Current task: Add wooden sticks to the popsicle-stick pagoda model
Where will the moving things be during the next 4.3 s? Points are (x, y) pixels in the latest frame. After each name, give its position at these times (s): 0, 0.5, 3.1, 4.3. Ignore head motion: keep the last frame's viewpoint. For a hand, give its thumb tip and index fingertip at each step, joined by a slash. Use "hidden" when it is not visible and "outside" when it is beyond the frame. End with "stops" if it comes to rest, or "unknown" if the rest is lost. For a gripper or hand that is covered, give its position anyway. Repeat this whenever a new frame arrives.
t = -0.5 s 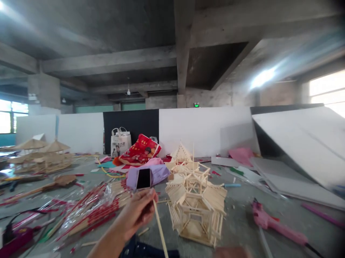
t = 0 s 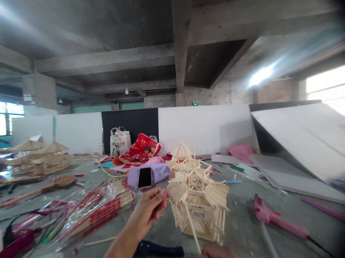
thin wooden stick: (184, 229) (204, 231) (201, 224) (202, 223)
left hand: (168, 191)/(170, 198) (200, 236)/(198, 253) (201, 256)/outside outside

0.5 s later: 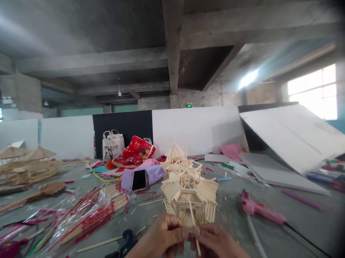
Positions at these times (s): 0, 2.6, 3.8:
thin wooden stick: (194, 226) (192, 219) (192, 219)
left hand: (190, 230)/(189, 247) (191, 248)/(179, 256) (199, 256)/(187, 256)

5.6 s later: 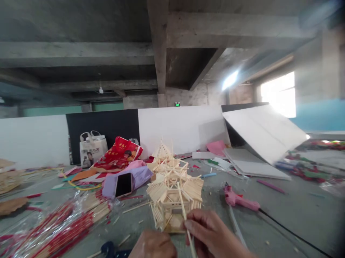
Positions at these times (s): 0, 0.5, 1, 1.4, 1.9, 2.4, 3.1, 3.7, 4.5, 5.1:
thin wooden stick: (185, 215) (210, 191) (206, 190) (204, 191) (205, 190) (204, 190) (203, 190) (202, 190) stops
right hand: (185, 218)/(187, 231) (217, 192)/(217, 201) (211, 193)/(210, 199) (211, 194)/(208, 200) (213, 195)/(210, 201) (211, 194)/(209, 200) (211, 193)/(208, 200) (209, 193)/(207, 200) (209, 194)/(205, 199) (207, 194)/(207, 202)

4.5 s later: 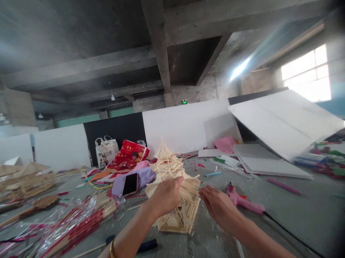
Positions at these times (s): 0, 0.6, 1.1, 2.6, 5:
thin wooden stick: (196, 191) (194, 192) (193, 193) (126, 244) (117, 241)
dark blue cutting pliers: (144, 247) (144, 247) (144, 247) (144, 247) outside
left hand: (175, 190)/(185, 180) (176, 190)/(186, 181) (176, 190)/(186, 181) (117, 252)/(124, 257) outside/(112, 236)
right hand: (203, 195)/(200, 199) (202, 195)/(202, 203) (194, 193)/(200, 203) (132, 245)/(131, 255) outside

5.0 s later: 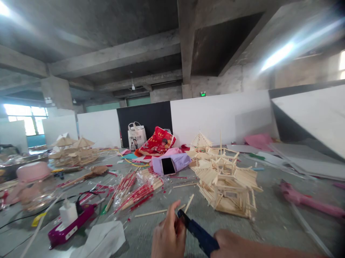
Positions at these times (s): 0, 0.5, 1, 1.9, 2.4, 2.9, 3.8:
thin wooden stick: (187, 209) (187, 210) (188, 210) (186, 209) (182, 215) (184, 214) (185, 215)
left hand: (179, 220)/(179, 204) (179, 219)/(180, 205) (180, 218)/(181, 206) (178, 215)/(176, 205) (172, 227)/(174, 233) (170, 230)/(177, 230) (170, 233)/(175, 232)

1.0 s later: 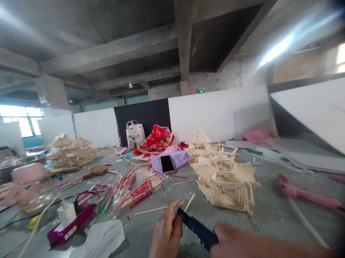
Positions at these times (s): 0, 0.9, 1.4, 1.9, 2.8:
thin wooden stick: (187, 206) (185, 206) (181, 212) (183, 210) (184, 211)
left hand: (179, 214)/(180, 203) (177, 212)/(175, 202) (171, 223)/(174, 230) (169, 227)/(177, 226) (169, 229)/(174, 228)
right hand: outside (206, 244)/(215, 254) unknown

